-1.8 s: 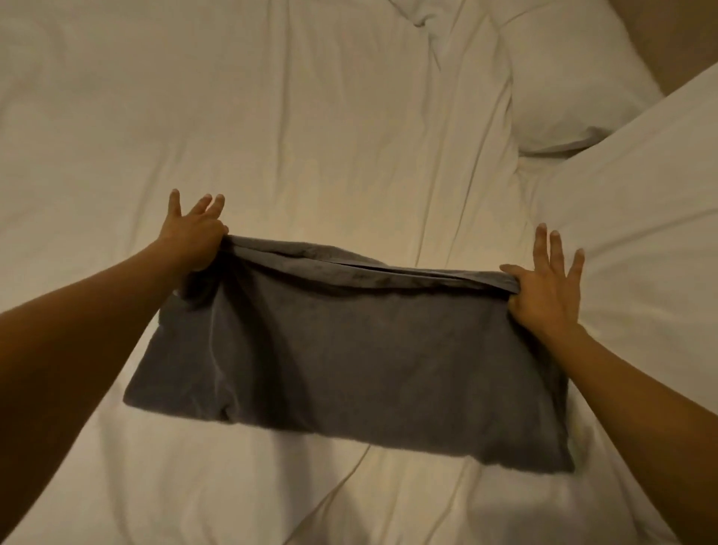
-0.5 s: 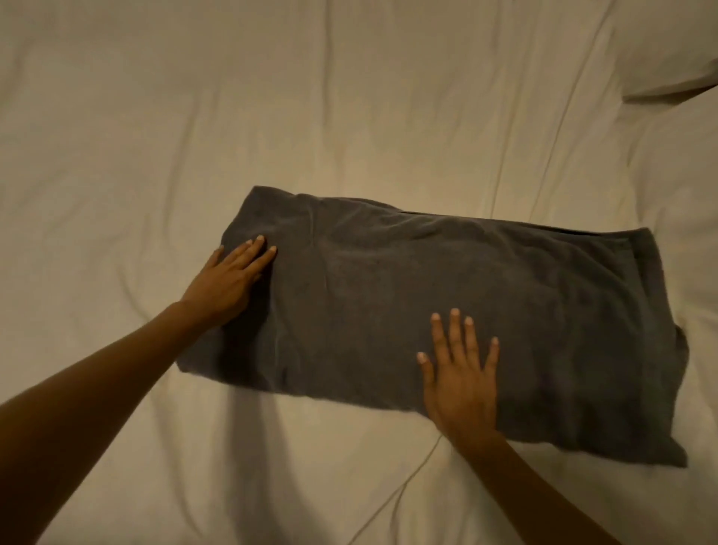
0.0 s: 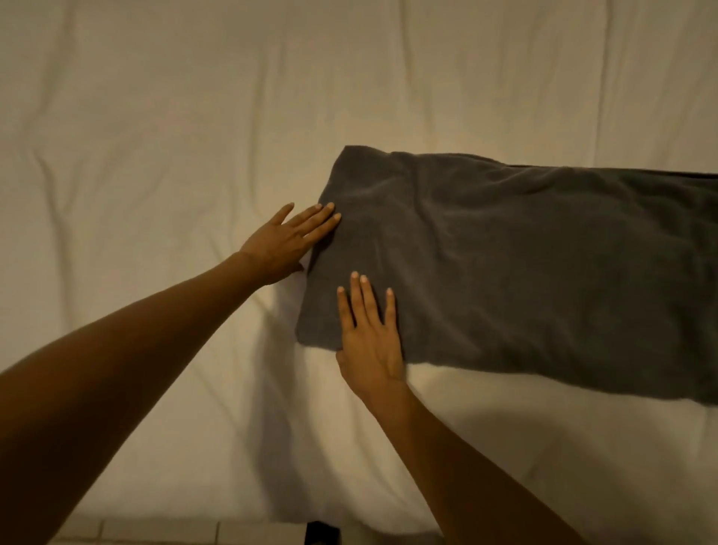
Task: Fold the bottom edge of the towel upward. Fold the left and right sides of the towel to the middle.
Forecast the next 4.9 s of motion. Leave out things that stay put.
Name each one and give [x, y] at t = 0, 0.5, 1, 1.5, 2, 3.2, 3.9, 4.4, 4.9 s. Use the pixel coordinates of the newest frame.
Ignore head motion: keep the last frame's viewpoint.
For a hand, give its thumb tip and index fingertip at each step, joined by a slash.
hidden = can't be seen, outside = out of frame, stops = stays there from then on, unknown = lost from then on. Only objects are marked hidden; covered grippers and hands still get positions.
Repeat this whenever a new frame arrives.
gray towel: [538, 270] [536, 270] [552, 276] [396, 319] [302, 347] [430, 315] [436, 300] [433, 301] [441, 290]
left hand: [304, 269]/[334, 210] [326, 261]/[353, 204] [331, 237]/[361, 204] [170, 290]/[195, 249] [43, 354]/[77, 303] [484, 184]/[473, 184] [467, 198]/[470, 173] [484, 180]/[475, 178] [480, 156]/[465, 127]
right hand: [334, 347]/[344, 283] [335, 346]/[358, 301] [318, 344]/[343, 305] [139, 466]/[176, 391] outside/[92, 458] [550, 363]/[557, 348] [563, 320]/[591, 289] [554, 312]/[558, 321] [549, 275]/[574, 251]

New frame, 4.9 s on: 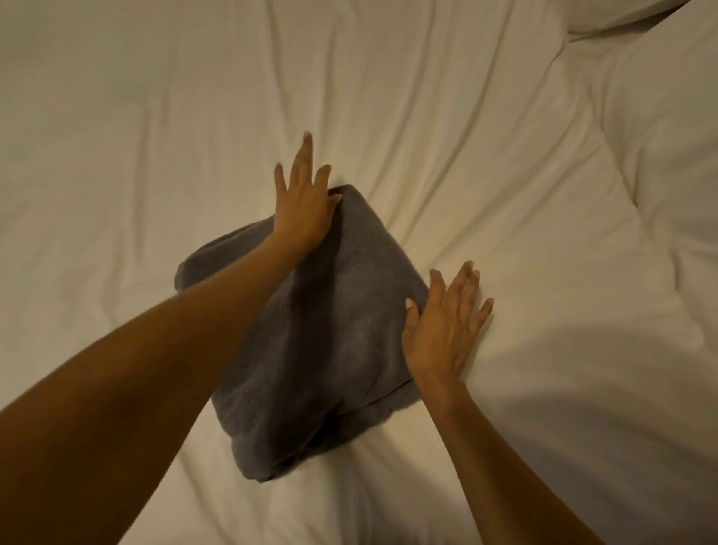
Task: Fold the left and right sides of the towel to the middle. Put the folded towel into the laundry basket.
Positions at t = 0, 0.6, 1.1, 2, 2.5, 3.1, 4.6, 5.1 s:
gray towel: [309, 328] [311, 327] [311, 327] [305, 322] [297, 357] [222, 389] hidden hidden
left hand: [339, 192]/[324, 166] [321, 269]/[299, 240] [354, 455]/[315, 399] [319, 417]/[291, 371] [254, 452]/[257, 402] [163, 444]/[192, 377] unknown
right hand: [413, 299]/[437, 272] [390, 354]/[404, 315] [392, 404]/[373, 338] [394, 389]/[374, 333] [359, 466]/[364, 406] [323, 491]/[339, 399] unknown

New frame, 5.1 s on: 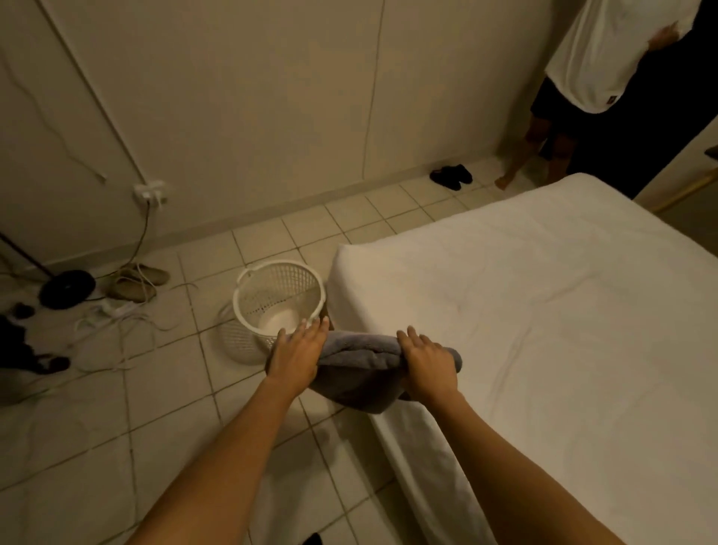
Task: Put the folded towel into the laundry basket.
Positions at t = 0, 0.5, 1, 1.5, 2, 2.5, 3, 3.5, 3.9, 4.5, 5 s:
gray towel: [362, 367] [311, 305] [294, 258] [265, 236] [260, 234] [260, 237] [273, 264] [272, 262] [267, 268] [282, 284] [282, 300]
left hand: [314, 354]/[325, 312] [271, 297]/[281, 268] [265, 248]/[275, 226] [245, 224]/[265, 209] [249, 217]/[270, 208] [256, 221]/[277, 219] [253, 259]/[276, 258] [266, 254]/[282, 249] [266, 258]/[273, 265] [273, 270]/[273, 287] [270, 286]/[267, 304]
right hand: [399, 368]/[399, 335] [336, 300]/[338, 278] [318, 252]/[324, 235] [281, 241]/[298, 227] [271, 242]/[292, 232] [261, 249]/[285, 247] [262, 267]/[284, 270] [254, 270]/[277, 274] [263, 268]/[281, 275] [274, 282]/[288, 268] [267, 298]/[279, 286]

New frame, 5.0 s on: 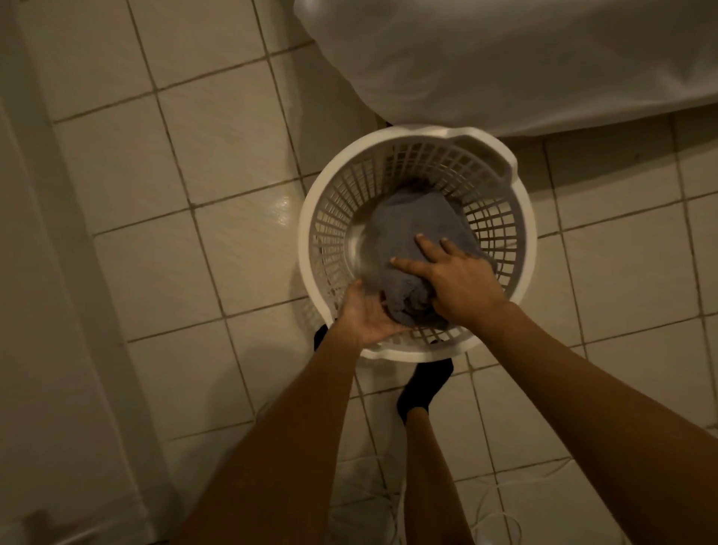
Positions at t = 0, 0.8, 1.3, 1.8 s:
gray towel: [424, 249] [400, 260] stops
left hand: [367, 274]/[405, 284] [362, 262]/[376, 269] [400, 283]/[393, 255] [400, 287]/[388, 258]
right hand: [427, 286]/[392, 252] [397, 321]/[409, 277] [418, 302]/[425, 277] [408, 303]/[421, 276]

